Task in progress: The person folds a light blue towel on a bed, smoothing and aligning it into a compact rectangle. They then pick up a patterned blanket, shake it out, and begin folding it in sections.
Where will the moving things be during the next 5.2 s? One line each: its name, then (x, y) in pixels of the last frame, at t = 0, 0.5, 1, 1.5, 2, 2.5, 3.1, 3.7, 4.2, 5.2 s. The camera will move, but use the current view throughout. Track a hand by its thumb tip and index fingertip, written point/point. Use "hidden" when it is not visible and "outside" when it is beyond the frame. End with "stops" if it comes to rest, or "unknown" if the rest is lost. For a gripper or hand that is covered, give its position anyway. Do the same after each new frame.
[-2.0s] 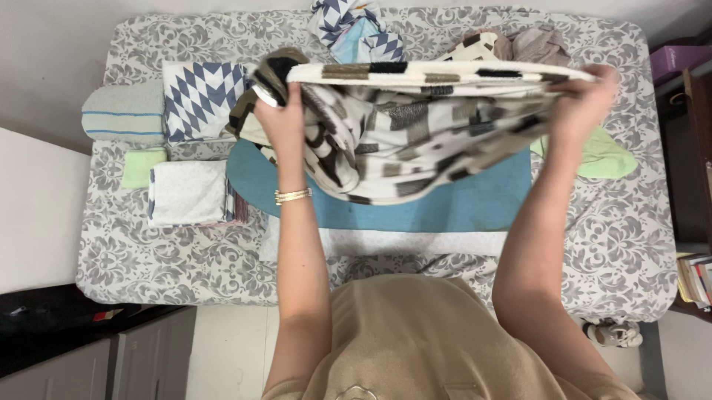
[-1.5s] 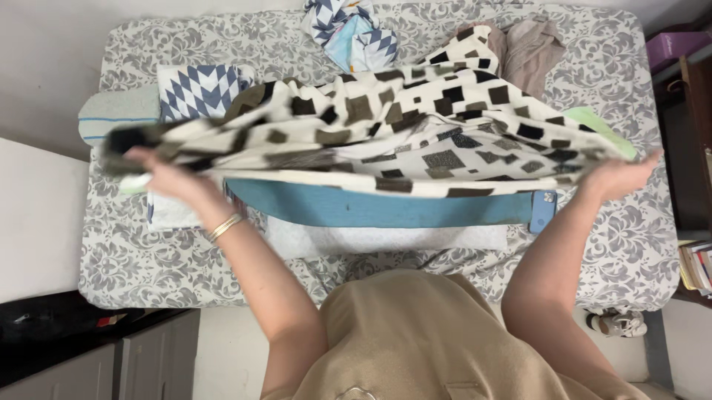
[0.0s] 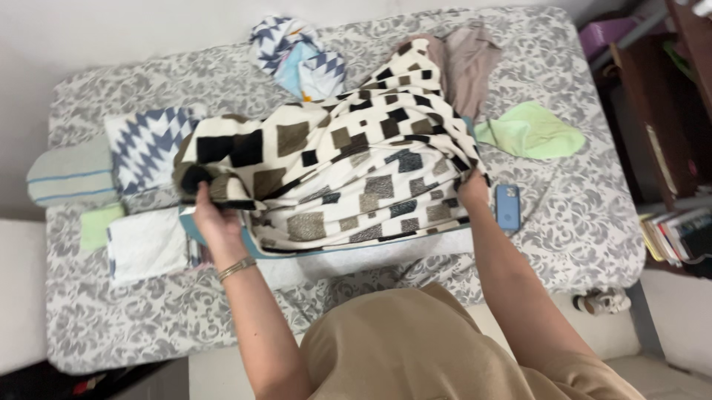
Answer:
cream blanket with black and brown squares: (339, 164) (351, 160) (358, 156) (372, 150) (375, 150) (385, 153) (359, 158) (378, 149) (349, 149) (345, 157)
left hand: (200, 183)/(209, 177) (131, 204)/(138, 189) (213, 155)/(210, 152) (305, 137)/(309, 108) (290, 124)/(282, 103) (399, 165)/(386, 154) (468, 178)/(464, 161) (227, 137)/(225, 129) (84, 222)/(84, 210) (150, 168)/(148, 156)
right hand: (464, 176)/(473, 170) (539, 156)/(548, 153) (527, 137)/(530, 124) (530, 119)/(524, 94) (596, 182)/(592, 171) (578, 150)/(563, 148) (546, 141)/(539, 130) (634, 145)/(622, 122) (624, 148)/(613, 139) (467, 202)/(490, 173)

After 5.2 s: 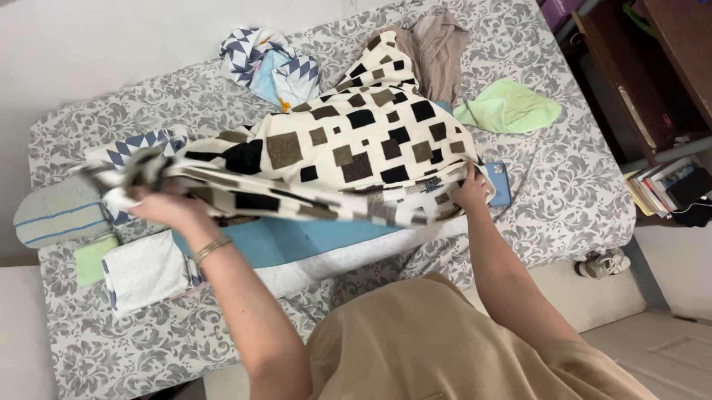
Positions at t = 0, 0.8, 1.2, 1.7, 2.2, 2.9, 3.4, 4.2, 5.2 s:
cream blanket with black and brown squares: (328, 153) (352, 145) (363, 150) (361, 154) (342, 150) (316, 154) (316, 149) (330, 143) (325, 111)
left hand: (136, 183)/(132, 171) (173, 146)/(145, 133) (316, 122)/(316, 103) (312, 153)/(304, 136) (299, 108)/(293, 96) (302, 92)/(310, 92) (337, 86)/(330, 87) (315, 98)/(308, 82) (344, 144)/(336, 132)
right hand: (454, 186)/(472, 155) (526, 143)/(533, 137) (520, 139)/(508, 139) (552, 176)/(557, 167) (475, 118)/(467, 108) (389, 117)/(357, 93) (350, 100)/(339, 92) (345, 72)/(335, 67) outside

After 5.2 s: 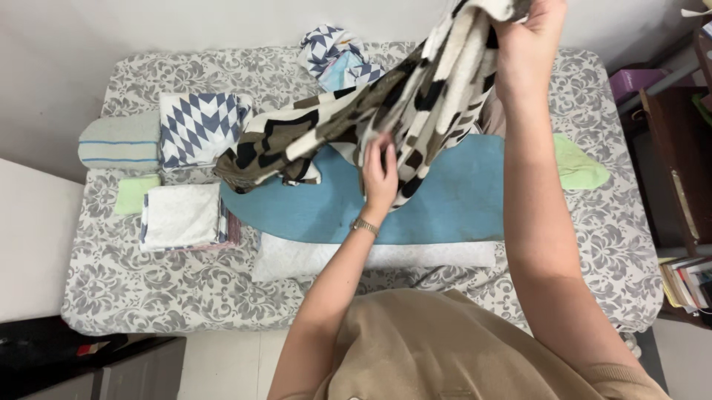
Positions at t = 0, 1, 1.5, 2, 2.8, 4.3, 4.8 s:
cream blanket with black and brown squares: (395, 111) (385, 117) (389, 107) (405, 108) (392, 63) (363, 147) (356, 141)
left hand: (395, 149)/(390, 136) (371, 136)/(363, 134) (384, 179)/(379, 191) (285, 152)/(278, 149) (320, 86)/(302, 68) (313, 172)/(306, 172) (394, 173)/(395, 161)
right hand: (487, 8)/outside (456, 36)/(440, 43) (511, 14)/(505, 4) (545, 19)/(556, 5) (529, 65)/(545, 55) (485, 166)/(494, 156) (396, 165)/(398, 132)

